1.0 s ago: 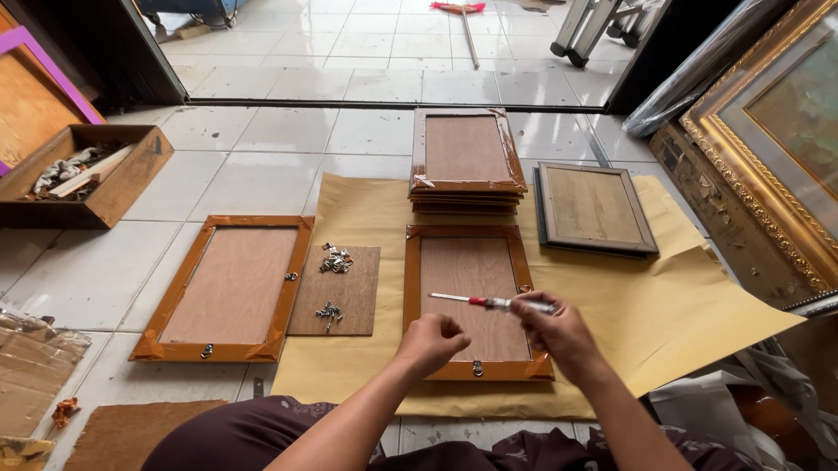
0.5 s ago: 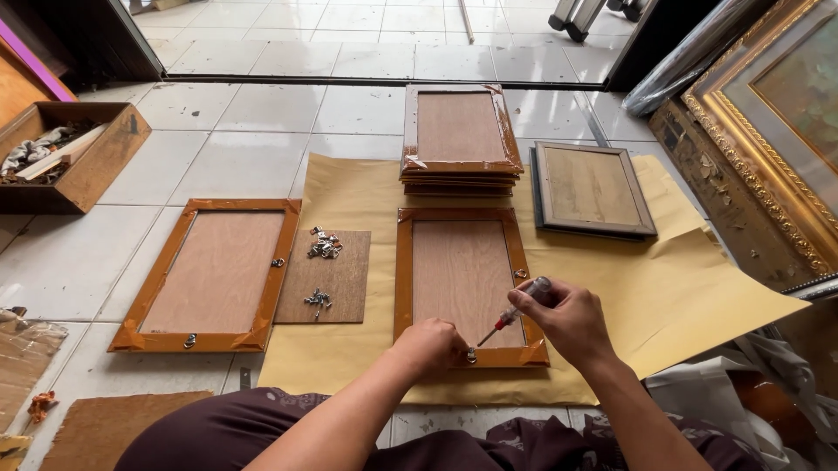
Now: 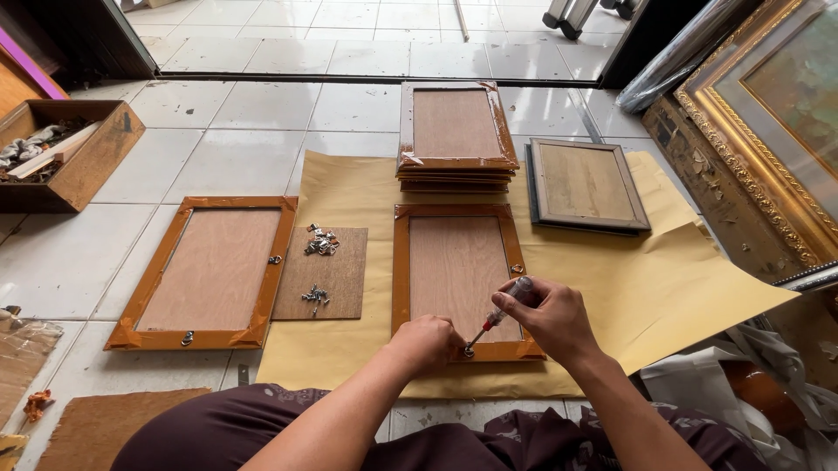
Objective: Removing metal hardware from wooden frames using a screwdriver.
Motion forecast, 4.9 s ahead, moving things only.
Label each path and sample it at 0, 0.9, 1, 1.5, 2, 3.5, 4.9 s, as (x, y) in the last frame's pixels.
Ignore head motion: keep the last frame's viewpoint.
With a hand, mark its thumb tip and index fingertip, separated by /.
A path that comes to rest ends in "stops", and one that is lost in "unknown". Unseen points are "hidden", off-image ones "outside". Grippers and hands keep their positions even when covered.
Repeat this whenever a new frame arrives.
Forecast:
screwdriver with clear and red handle: (500, 311) (498, 312) (500, 313) (497, 324) (488, 320) (479, 330) (485, 331)
left hand: (456, 354)/(464, 354) (450, 354)/(461, 354) (448, 356)/(461, 354) (442, 372)/(466, 362) (447, 389)/(466, 362) (439, 416)/(470, 358) (439, 414)/(471, 359)
right hand: (496, 299)/(502, 294) (492, 300)/(498, 296) (495, 303)/(503, 300) (492, 324)/(508, 332) (470, 292)/(513, 312) (488, 328)/(473, 335) (477, 318)/(499, 327)

